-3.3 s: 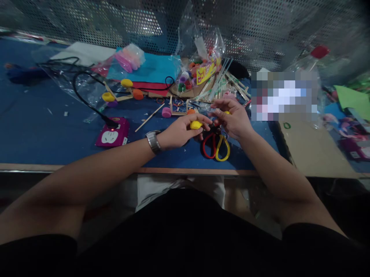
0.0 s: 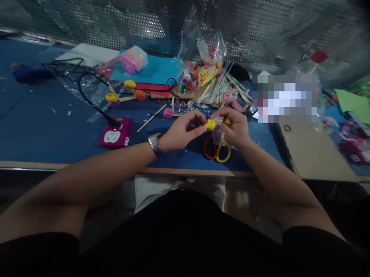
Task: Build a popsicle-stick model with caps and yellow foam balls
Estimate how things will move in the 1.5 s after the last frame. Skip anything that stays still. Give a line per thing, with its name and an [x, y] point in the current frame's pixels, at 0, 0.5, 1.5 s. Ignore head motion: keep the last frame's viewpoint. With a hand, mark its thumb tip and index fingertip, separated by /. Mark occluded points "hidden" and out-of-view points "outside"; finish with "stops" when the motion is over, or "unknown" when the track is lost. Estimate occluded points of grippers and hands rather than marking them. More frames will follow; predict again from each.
irregular yellow foam clay lump: [210, 125] [212, 132] [150, 106]
yellow foam clay ball: [228, 121] [225, 118] [220, 113]
small clear plastic wrapper: [218, 132] [219, 132] [150, 114]
left hand: [209, 129]/[204, 124] [213, 137]/[209, 119] [152, 111]/[148, 92]
right hand: [213, 119]/[210, 118] [203, 133]/[213, 125] [212, 115]/[212, 106]

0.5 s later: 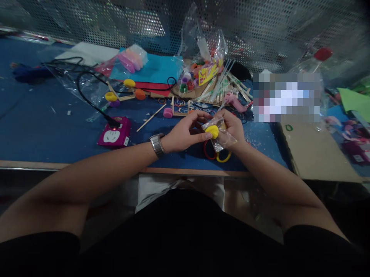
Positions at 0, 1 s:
irregular yellow foam clay lump: [213, 132] [151, 106]
small clear plastic wrapper: [219, 132] [151, 113]
left hand: [213, 137]/[209, 119] [152, 111]/[148, 91]
right hand: [204, 133]/[213, 125] [212, 115]/[213, 106]

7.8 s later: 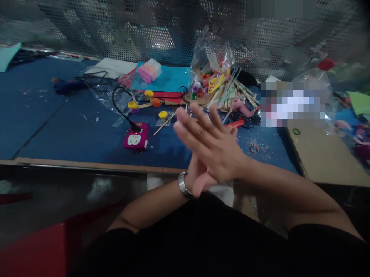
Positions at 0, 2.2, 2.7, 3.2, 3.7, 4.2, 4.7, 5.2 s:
yellow foam clay ball: hidden [234, 96] [223, 108] [221, 112] [215, 116] [214, 118] [215, 119] [214, 123]
popsicle-stick frame with purple and orange caps: hidden [196, 115] [191, 119] [198, 128] [199, 130] [199, 135] stops
right hand: [183, 196]/[167, 137] [235, 101]/[229, 92] [219, 111]/[220, 103] [218, 115]/[218, 108] [215, 119]/[213, 107] [214, 121]/[211, 115] [215, 125]/[212, 116] [212, 130]/[209, 120]

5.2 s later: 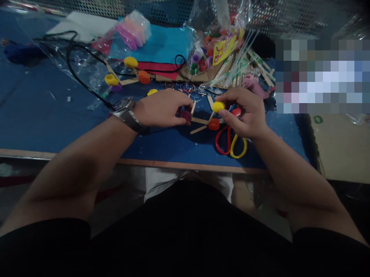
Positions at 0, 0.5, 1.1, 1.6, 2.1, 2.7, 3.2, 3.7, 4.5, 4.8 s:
right hand: [216, 116]/[212, 103] [225, 110]/[212, 104] [221, 112]/[210, 100] [230, 121]/[204, 103] [217, 122]/[203, 106] [221, 123]/[211, 89] [215, 128]/[203, 105] [211, 126]/[199, 112] [223, 124]/[219, 99] [208, 163]/[188, 155]

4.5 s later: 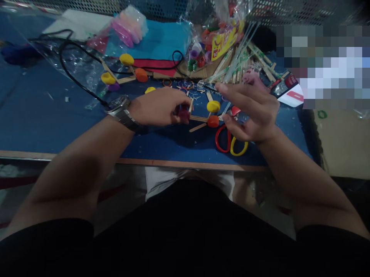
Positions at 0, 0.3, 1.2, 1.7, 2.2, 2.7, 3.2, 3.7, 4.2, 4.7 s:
yellow foam clay ball: [213, 106] [213, 106] [211, 118] [212, 119] [213, 113] [214, 111] stops
right hand: [222, 121]/[216, 95] [206, 162]/[185, 154] [225, 127]/[212, 114] [214, 128]/[211, 119] [213, 122]/[208, 112] [206, 121]/[203, 104] [204, 124]/[202, 107] [202, 125]/[204, 113] [203, 125]/[201, 108] [206, 120]/[202, 105]

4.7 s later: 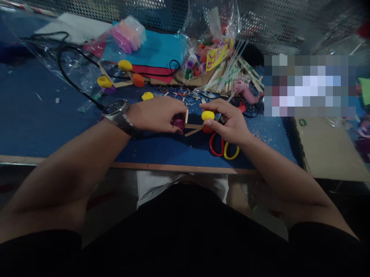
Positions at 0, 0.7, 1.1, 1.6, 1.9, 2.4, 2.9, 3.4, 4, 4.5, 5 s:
yellow foam clay ball: [208, 115] [207, 123] [206, 125] [206, 127] [209, 124] [209, 119] [206, 118] [205, 120] [205, 120] [204, 121] [207, 120]
left hand: [180, 129]/[181, 124] [180, 123]/[180, 125] [178, 123]/[181, 125] [177, 124]/[182, 125] [181, 126]/[181, 125] [177, 124]/[182, 124] [175, 123]/[181, 123] [175, 123]/[181, 124] [177, 123]/[181, 123] stops
right hand: [201, 125]/[197, 111] [210, 128]/[194, 119] [206, 128]/[194, 122] [204, 127]/[194, 124] [218, 123]/[197, 114] [208, 140]/[201, 98] [204, 137]/[194, 108] [203, 134]/[193, 109] [204, 133]/[195, 110] [203, 135]/[193, 115] [204, 135]/[196, 104]

